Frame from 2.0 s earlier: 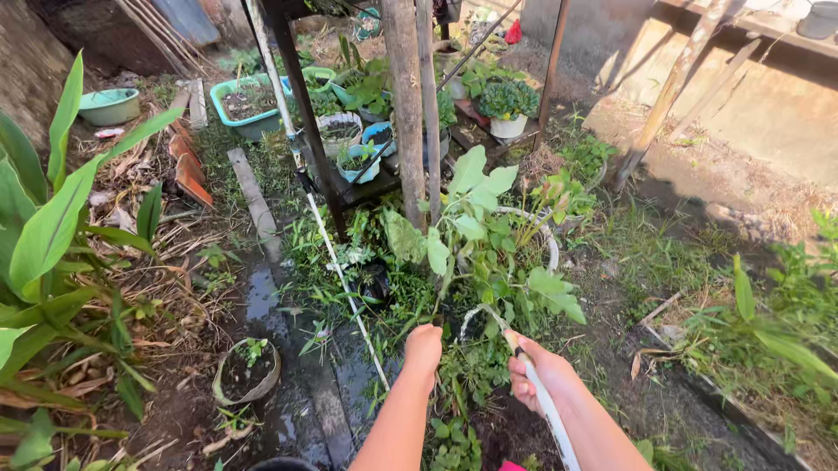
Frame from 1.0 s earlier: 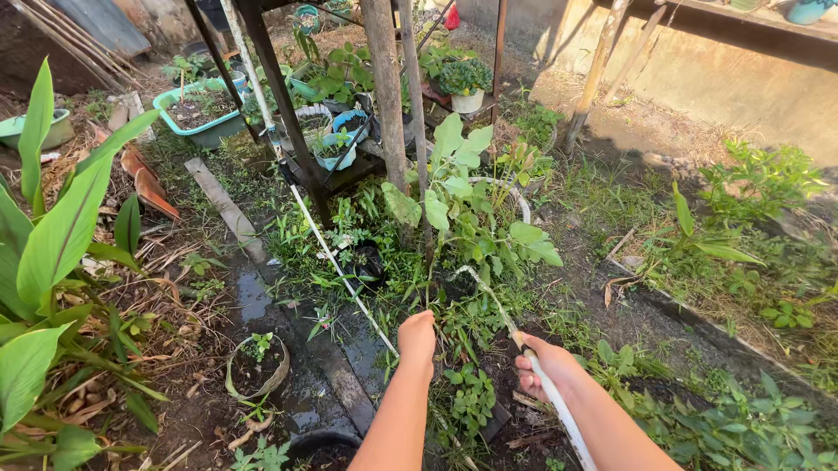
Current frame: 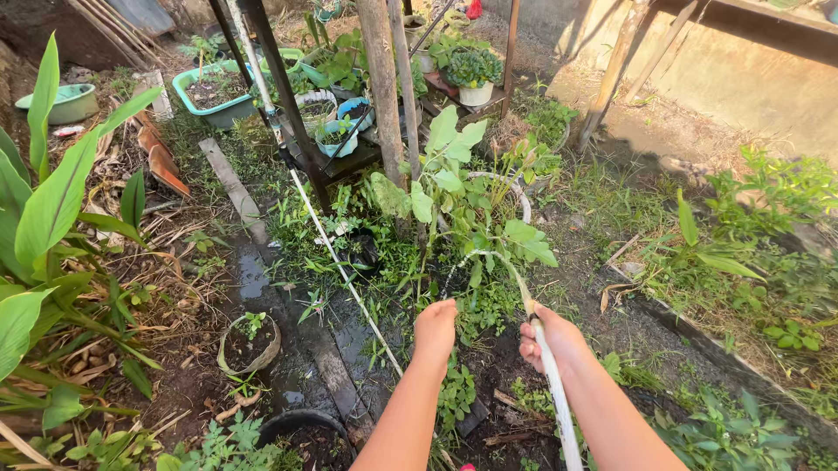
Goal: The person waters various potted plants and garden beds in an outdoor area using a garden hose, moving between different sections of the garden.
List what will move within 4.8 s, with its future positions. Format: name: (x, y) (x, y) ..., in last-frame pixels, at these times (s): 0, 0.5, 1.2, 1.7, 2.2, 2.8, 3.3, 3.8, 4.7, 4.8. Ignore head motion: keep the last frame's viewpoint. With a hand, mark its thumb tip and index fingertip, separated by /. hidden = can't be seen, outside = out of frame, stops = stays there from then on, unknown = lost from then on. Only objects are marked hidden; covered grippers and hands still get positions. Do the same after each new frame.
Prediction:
white garden hose: (554, 382) (562, 372) (472, 373) (437, 382) (429, 425) outside (366, 389) (433, 290) (457, 221) (451, 217)
left hand: (451, 308)/(453, 301) (464, 305)/(467, 297) (404, 321)/(406, 312) (376, 332)/(379, 324) (348, 413)/(344, 410) (316, 465)/(314, 458) (306, 423)/(305, 413) (344, 315)/(349, 307) (329, 214)/(335, 217) (337, 209)/(342, 205)
right hand: (537, 306)/(529, 311) (542, 298)/(533, 300) (437, 307)/(429, 315) (396, 326)/(389, 338) (369, 386)/(360, 399) (342, 464)/outside (312, 345)/(304, 354) (395, 232)/(389, 241) (414, 145)/(413, 154) (409, 146)/(407, 154)

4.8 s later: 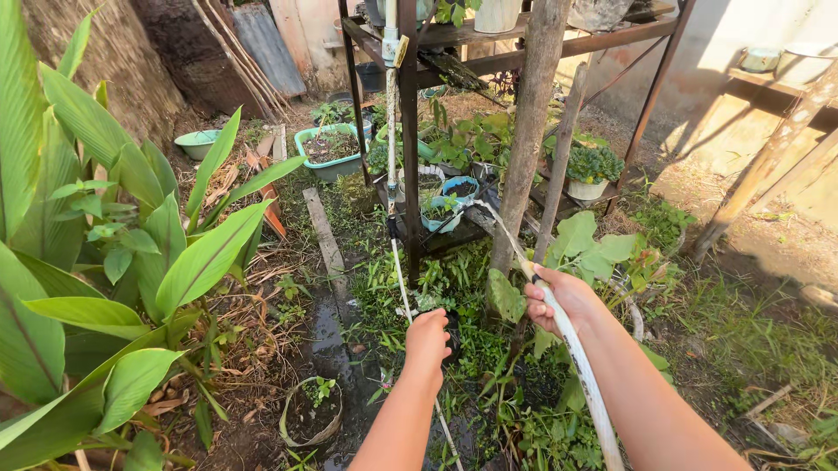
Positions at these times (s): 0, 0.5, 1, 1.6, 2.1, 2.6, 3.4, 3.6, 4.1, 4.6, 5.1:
white garden hose: (579, 360) (548, 331) (485, 276) (444, 259) (460, 275) (465, 273) (448, 244) (445, 243) (452, 248) (457, 240) (456, 241)
left hand: (442, 319)/(445, 311) (448, 288)/(451, 282) (416, 247)/(421, 244) (407, 224)/(416, 223) (417, 234)/(425, 232) (419, 242)/(427, 241) (447, 195)/(443, 202) (446, 197)/(445, 201) (457, 201)/(458, 207) (454, 197)/(462, 198) (452, 196)/(457, 196)
right hand: (536, 266)/(532, 274) (521, 260)/(515, 268) (466, 220)/(460, 225) (436, 209)/(432, 216) (471, 225)/(465, 226) (472, 224)/(467, 226) (461, 200)/(454, 203) (457, 202)/(448, 205) (462, 204)/(454, 207) (465, 192)/(458, 193) (464, 190)/(459, 190)

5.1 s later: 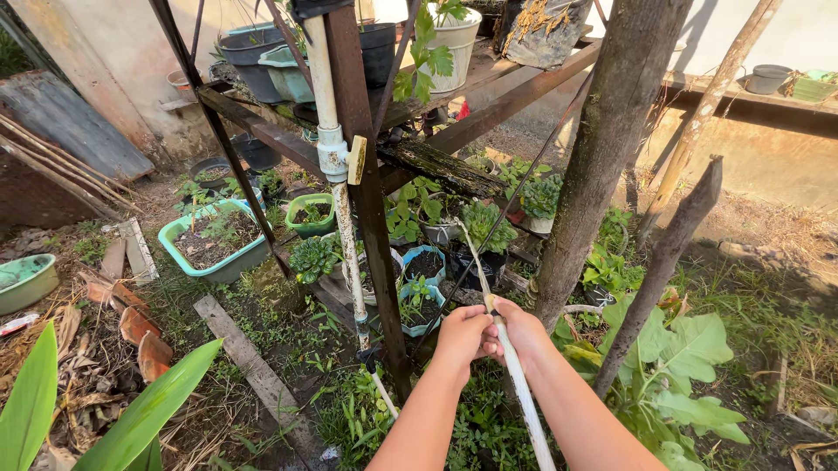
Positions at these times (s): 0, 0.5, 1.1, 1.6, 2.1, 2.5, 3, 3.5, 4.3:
white garden hose: (519, 383) (542, 383) (533, 377) (514, 372) (514, 377) (512, 404) (501, 405) (449, 397) (393, 386)
left hand: (487, 318)/(486, 309) (449, 274)/(443, 264) (420, 284)/(415, 278) (409, 288)/(409, 284) (406, 287)/(405, 282) (411, 300)/(411, 296) (406, 310)/(405, 308) (380, 313)/(381, 309) (316, 328)/(323, 327)
right hand: (497, 300)/(487, 300) (501, 277)/(493, 279) (485, 279)/(478, 284) (464, 277)/(454, 280) (472, 294)/(461, 295) (471, 332)/(461, 336) (456, 333)/(442, 334) (406, 332)/(388, 332) (358, 308)/(351, 310)

